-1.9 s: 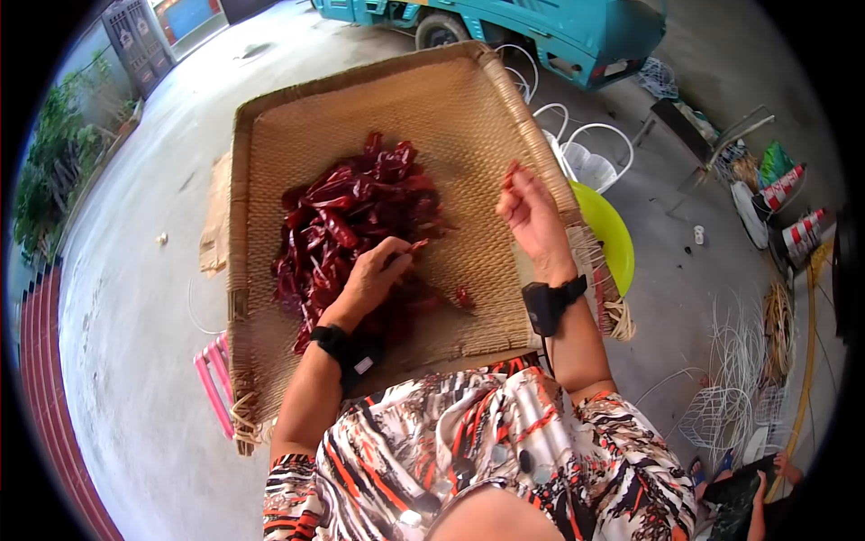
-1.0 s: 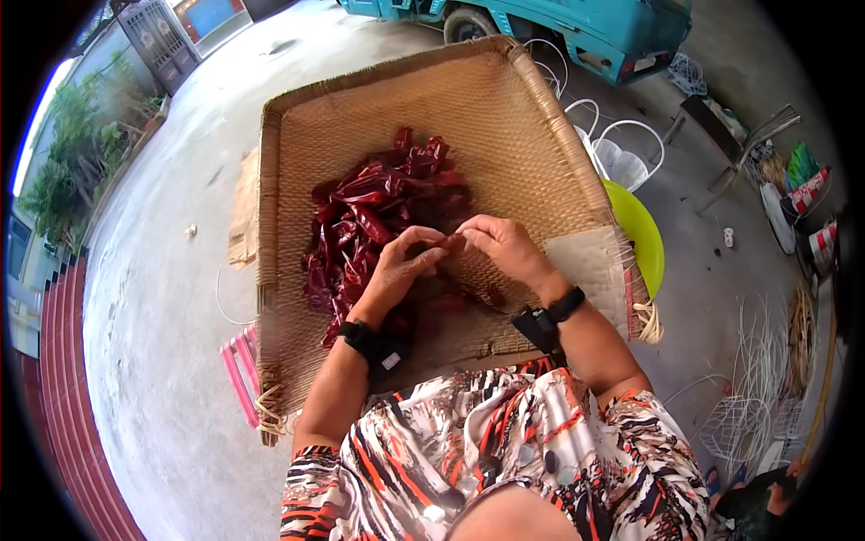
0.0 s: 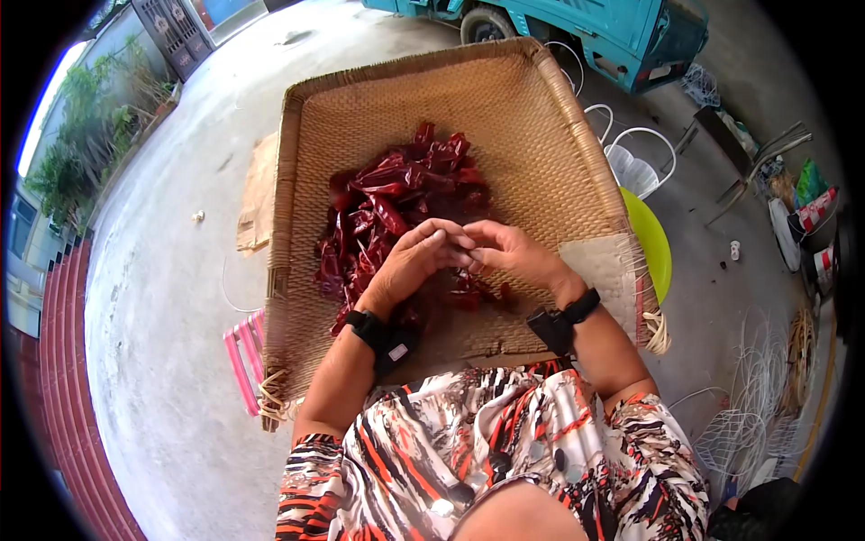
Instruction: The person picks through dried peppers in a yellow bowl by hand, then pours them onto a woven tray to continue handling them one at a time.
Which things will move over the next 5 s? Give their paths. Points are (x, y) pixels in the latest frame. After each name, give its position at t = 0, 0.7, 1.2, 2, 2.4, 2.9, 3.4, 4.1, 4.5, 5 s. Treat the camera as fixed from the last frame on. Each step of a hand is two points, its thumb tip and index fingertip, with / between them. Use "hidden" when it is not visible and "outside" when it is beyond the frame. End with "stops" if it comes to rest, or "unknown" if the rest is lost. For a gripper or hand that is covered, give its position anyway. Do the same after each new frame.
small red pepper piece: hidden hidden (471, 224) (467, 246) (472, 248) hidden hidden hidden hidden hidden
left hand: (440, 231)/(461, 231) (462, 255)/(461, 215) (459, 250)/(464, 229) (463, 259)/(459, 252) (471, 265)/(466, 252) (460, 300)/(465, 275) (453, 261)/(449, 228) (468, 264)/(466, 264) (459, 248)/(464, 258) (464, 259)/(461, 257)
right hand: (472, 250)/(459, 238) (460, 264)/(450, 249) (491, 220)/(484, 218) (498, 245)/(489, 232) (481, 247)/(480, 245) (655, 184)/(641, 169) (494, 292)/(510, 264) (482, 277)/(476, 265) (476, 265)/(466, 256) (467, 250)/(463, 249)

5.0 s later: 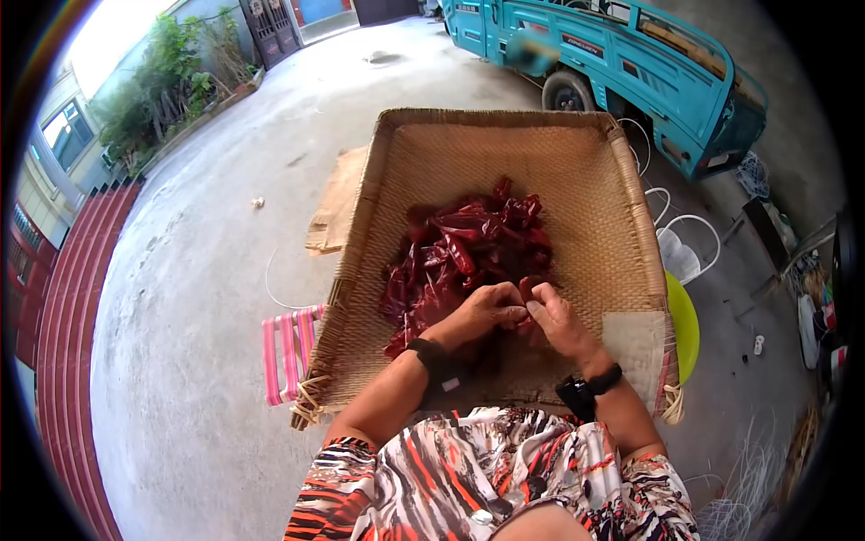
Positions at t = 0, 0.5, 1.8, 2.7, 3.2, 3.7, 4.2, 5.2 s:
dried red pepper: hidden hidden hidden (527, 281) (524, 282) (519, 301) (691, 261) hidden
long dried red pepper: (458, 253) (458, 253) (458, 253) (458, 253) (458, 253) (458, 253) (482, 266) (529, 294)
left hand: (525, 311)/(522, 308) (522, 306)/(522, 307) (512, 325)/(509, 308) (516, 297)/(522, 278) (527, 304)/(520, 287) (516, 288)/(516, 288) (469, 268)/(461, 255) (516, 290)/(517, 287)
right hand: (530, 303)/(526, 302) (688, 270)/(674, 264) (697, 274)/(681, 264) (680, 260)/(670, 251) (533, 297)/(533, 283) (532, 307)/(531, 298) (690, 268)/(677, 260) (533, 307)/(527, 297)

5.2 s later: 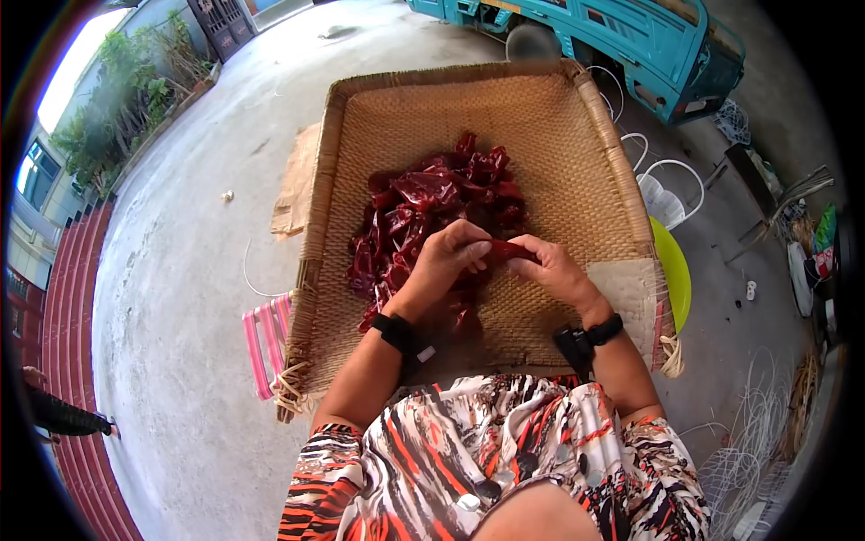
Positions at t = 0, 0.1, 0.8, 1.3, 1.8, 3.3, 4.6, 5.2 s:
pile of dried red peppers: (430, 212) (430, 212) (430, 212) (430, 212) (430, 212) (416, 216) (404, 249) (406, 260)
left hand: (488, 247)/(489, 244) (485, 246)/(488, 245) (436, 219)/(428, 205) (425, 208)/(414, 195) (483, 245)/(482, 245) (471, 238)/(469, 228) (472, 249)/(458, 229) (477, 246)/(462, 232)
right hand: (509, 263)/(502, 254) (508, 267)/(501, 264) (687, 222)/(667, 203) (593, 206)/(585, 203) (503, 271)/(496, 263) (441, 151)/(452, 135) (396, 195)/(396, 159) (412, 185)/(411, 190)

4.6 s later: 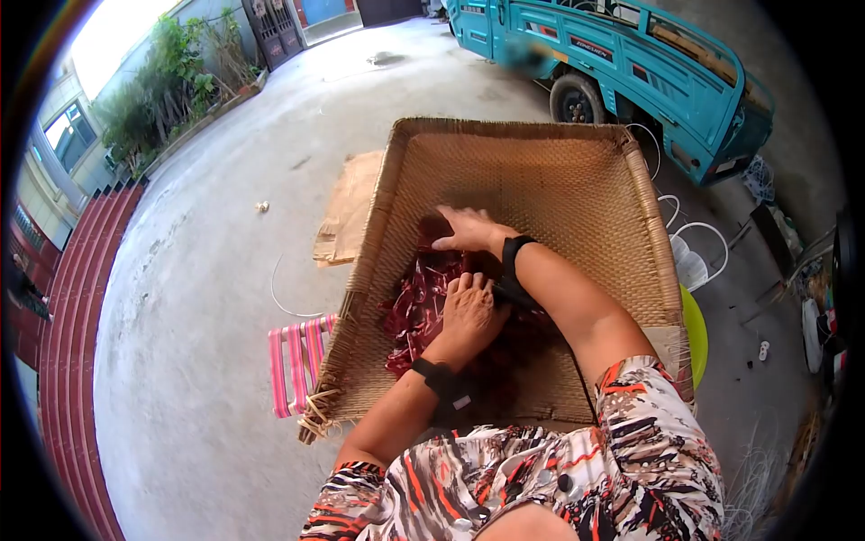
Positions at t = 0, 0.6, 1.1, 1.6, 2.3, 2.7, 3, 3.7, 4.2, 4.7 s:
slender dried red pepper: hidden (454, 219) (434, 218) (508, 268) (563, 255) (548, 275) (529, 296) (607, 246) hidden hidden
broad dried red pepper: hidden hidden hidden hidden (526, 297) (524, 313) (519, 326) (518, 333) (540, 308) (595, 248)
left hand: (503, 305)/(493, 285) (508, 303)/(496, 288) (509, 304)/(492, 295) (477, 260)/(487, 259) (506, 281)/(516, 282) (512, 294)/(518, 288) (518, 299)/(522, 289) (519, 297)/(530, 295) (519, 301)/(527, 293) (498, 280)/(503, 273)
right hand: (438, 243)/(440, 208) (457, 241)/(454, 244) (438, 231)/(441, 218) (514, 288)/(503, 281) (552, 276)/(542, 271) (549, 298)/(548, 290) (534, 315)/(531, 297) (599, 266)/(583, 266) (573, 290)/(563, 289) (613, 264)/(602, 269)

